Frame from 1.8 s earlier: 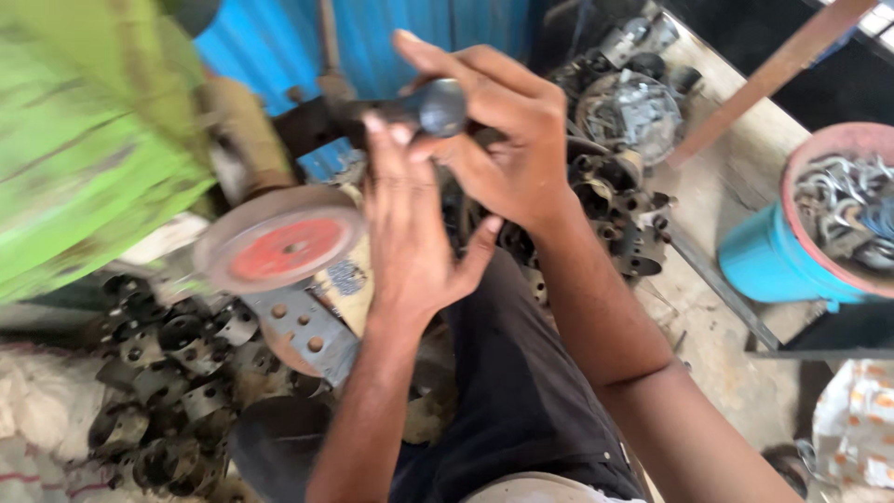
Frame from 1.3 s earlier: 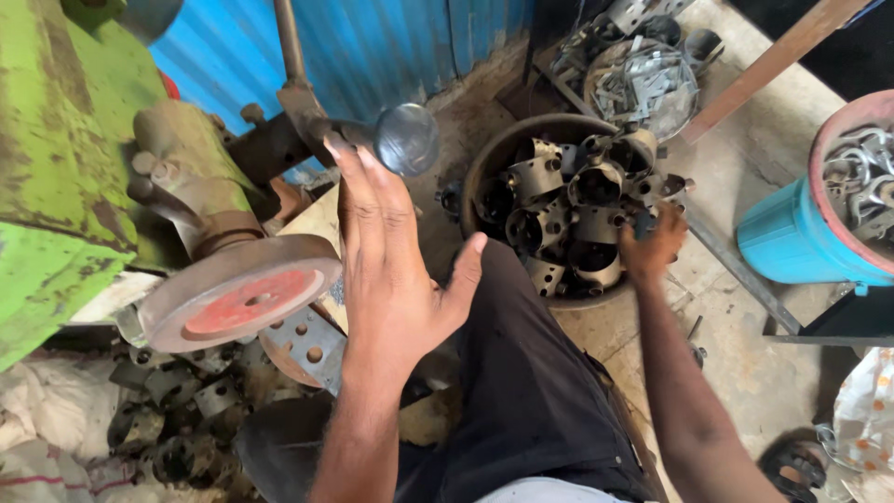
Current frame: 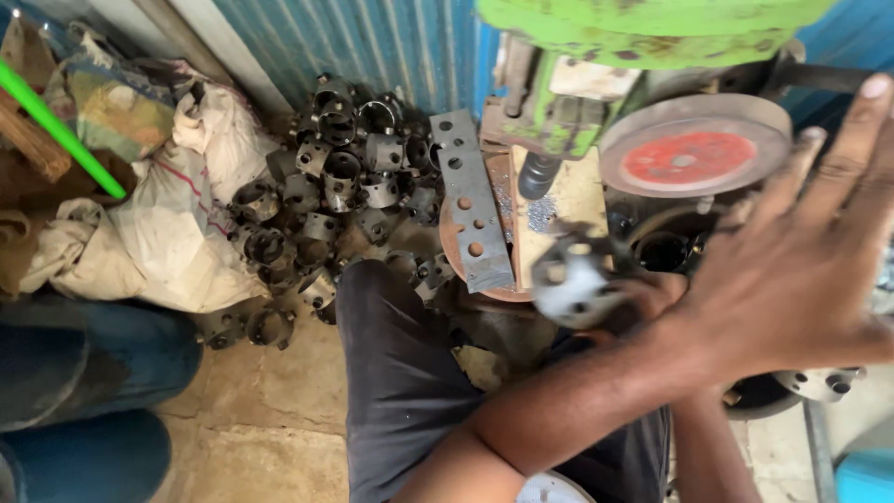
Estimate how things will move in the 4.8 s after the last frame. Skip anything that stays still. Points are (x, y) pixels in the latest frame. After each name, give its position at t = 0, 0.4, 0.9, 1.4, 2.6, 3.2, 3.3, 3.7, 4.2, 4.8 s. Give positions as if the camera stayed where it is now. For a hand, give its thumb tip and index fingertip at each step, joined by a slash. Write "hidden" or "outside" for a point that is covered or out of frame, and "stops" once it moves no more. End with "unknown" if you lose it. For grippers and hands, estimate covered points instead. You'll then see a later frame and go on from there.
steel ring collar with welded nuts: (580, 279) (473, 236) (476, 224) (476, 224) (481, 209) stops
drill press feed lever with black knobs: (838, 80) (828, 82) (828, 109) (844, 104) (811, 153) (802, 132) (803, 131) (777, 193) (760, 198) (794, 138)
left hand: outside/(876, 137) outside/(881, 135) outside/(856, 157) (576, 295)/(578, 268) (500, 245)/(463, 171) stops
right hand: (587, 325)/(619, 283) (478, 282)/(453, 246) (665, 276)/(685, 231) outside (780, 199)/(787, 162) (781, 167)/(737, 147) (786, 171)/(737, 146) (750, 176)/(725, 202) (742, 170)/(710, 192) (776, 158)/(745, 172)

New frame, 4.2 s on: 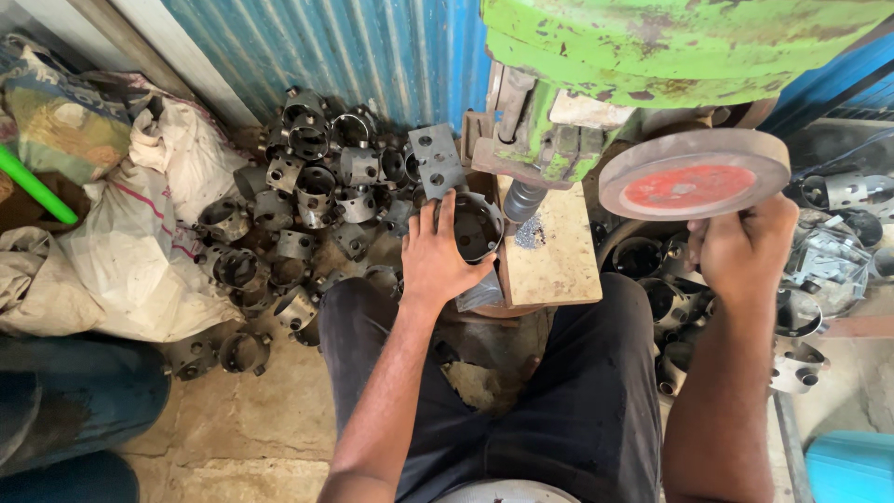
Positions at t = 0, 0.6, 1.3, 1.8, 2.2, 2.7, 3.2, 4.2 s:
drill press feed lever with black knobs: (740, 212) (775, 159) (740, 214) (736, 213) (731, 167) (724, 158) (730, 161) (729, 164)
left hand: (489, 260)/(447, 190) (489, 261)/(447, 190) (488, 261)/(446, 190) (485, 261)/(448, 190) (487, 258)/(452, 184) stops
right hand: (722, 186)/(693, 207) (759, 178)/(730, 191) (721, 194)/(697, 219) (710, 190)/(695, 200) (704, 189)/(694, 169) (693, 187)/(698, 144) (715, 194)/(697, 157) (707, 178)/(702, 145)

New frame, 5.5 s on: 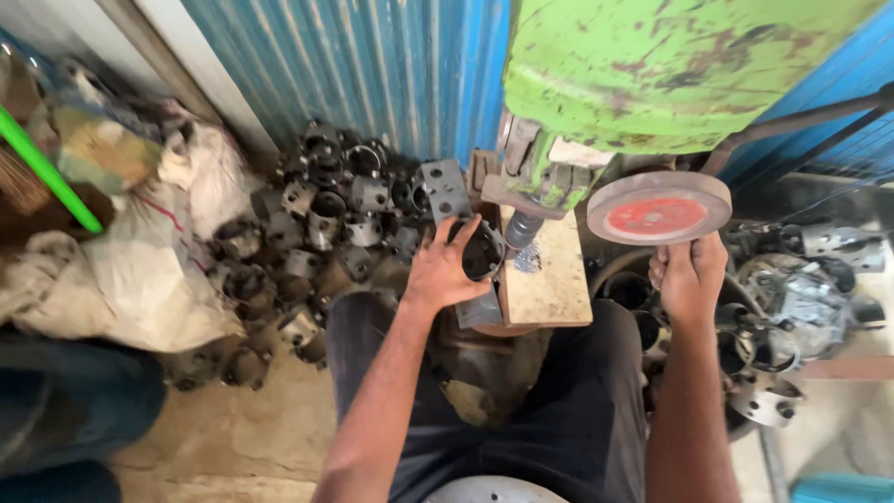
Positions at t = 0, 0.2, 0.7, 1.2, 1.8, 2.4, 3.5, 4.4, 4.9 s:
steel ring collar with welded nuts: (472, 250) (473, 250) (466, 268) (470, 247) stops
drill press feed lever with black knobs: (694, 224) (703, 228) (735, 204) (727, 203) (727, 201) (723, 197) (709, 225) stops
left hand: (485, 284)/(475, 216) (492, 279)/(478, 208) (479, 308)/(475, 227) (493, 276)/(451, 208) (495, 277)/(455, 210) stops
right hand: (678, 228)/(668, 229) (686, 241)/(679, 228) (756, 214)/(755, 206) (700, 220)/(699, 158) (720, 227)/(691, 186) (719, 231)/(687, 189) (687, 230)/(669, 237) (686, 227)/(666, 241) (685, 230)/(668, 225)

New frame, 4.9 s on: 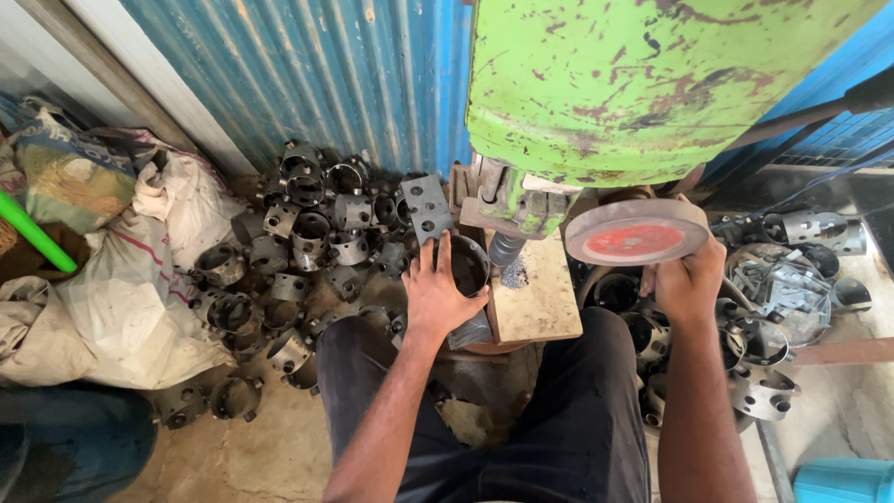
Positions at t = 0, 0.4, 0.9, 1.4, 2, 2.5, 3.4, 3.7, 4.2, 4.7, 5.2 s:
drill press feed lever with black knobs: (687, 238) (687, 241) (684, 240) (708, 218) (708, 222) (701, 212) (689, 243) (689, 247) (690, 253) (688, 253) (710, 244)
left hand: (484, 290)/(442, 231) (484, 291)/(442, 231) (483, 292)/(442, 230) (466, 297)/(426, 228) (484, 288)/(445, 226) stops
right hand: (668, 239)/(651, 235) (668, 237)/(649, 234) (655, 231)/(637, 224) (699, 240)/(674, 231) (698, 243)/(665, 222) (694, 243)/(663, 218) (673, 239)/(658, 218) (670, 234)/(650, 244) (670, 238)/(650, 239) (669, 238)/(646, 246) (693, 240)/(670, 234)

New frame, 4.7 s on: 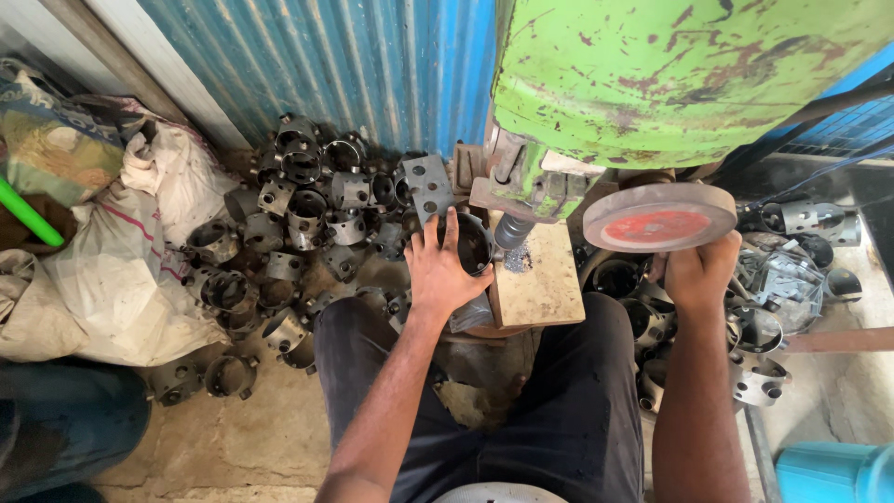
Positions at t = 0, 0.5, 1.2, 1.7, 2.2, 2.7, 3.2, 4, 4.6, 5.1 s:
drill press feed lever with black knobs: (698, 240) (723, 232) (695, 231) (687, 217) (725, 210) (721, 212) (719, 209) (715, 203) (699, 218) (734, 201)
right hand: (680, 224)/(656, 232) (707, 227)/(682, 221) (672, 222)/(656, 219) (663, 217)/(658, 201) (718, 229)/(699, 226) (700, 220)/(691, 199) (688, 219)/(679, 190) (687, 221)/(708, 173) (668, 221)/(658, 209) (720, 229)/(712, 198)

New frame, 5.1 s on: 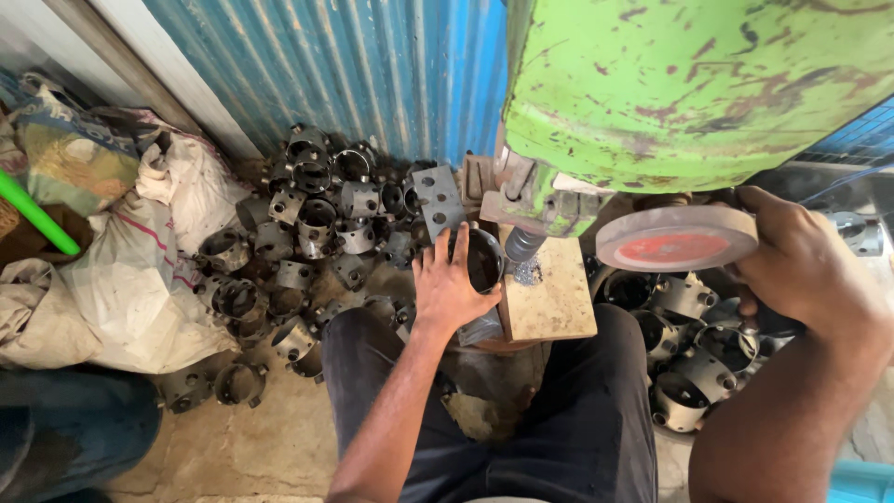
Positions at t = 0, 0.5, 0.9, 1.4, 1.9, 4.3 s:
steel ring collar with welded nuts: (472, 260) (473, 260) (472, 260) (470, 261) (470, 261) (308, 264)
drill press feed lever with black knobs: (750, 217) (719, 245) (721, 250) (714, 244) (717, 238) (763, 218)
left hand: (495, 290)/(461, 222) (498, 286)/(461, 222) (497, 288)/(462, 222) (496, 288)/(458, 223) (497, 287)/(461, 222) (347, 250)/(261, 254)
right hand: (735, 245)/(727, 213) (697, 234)/(686, 233) (697, 232)/(691, 233) (692, 236)/(680, 225) (689, 235)/(687, 210) (780, 263)/(766, 244)

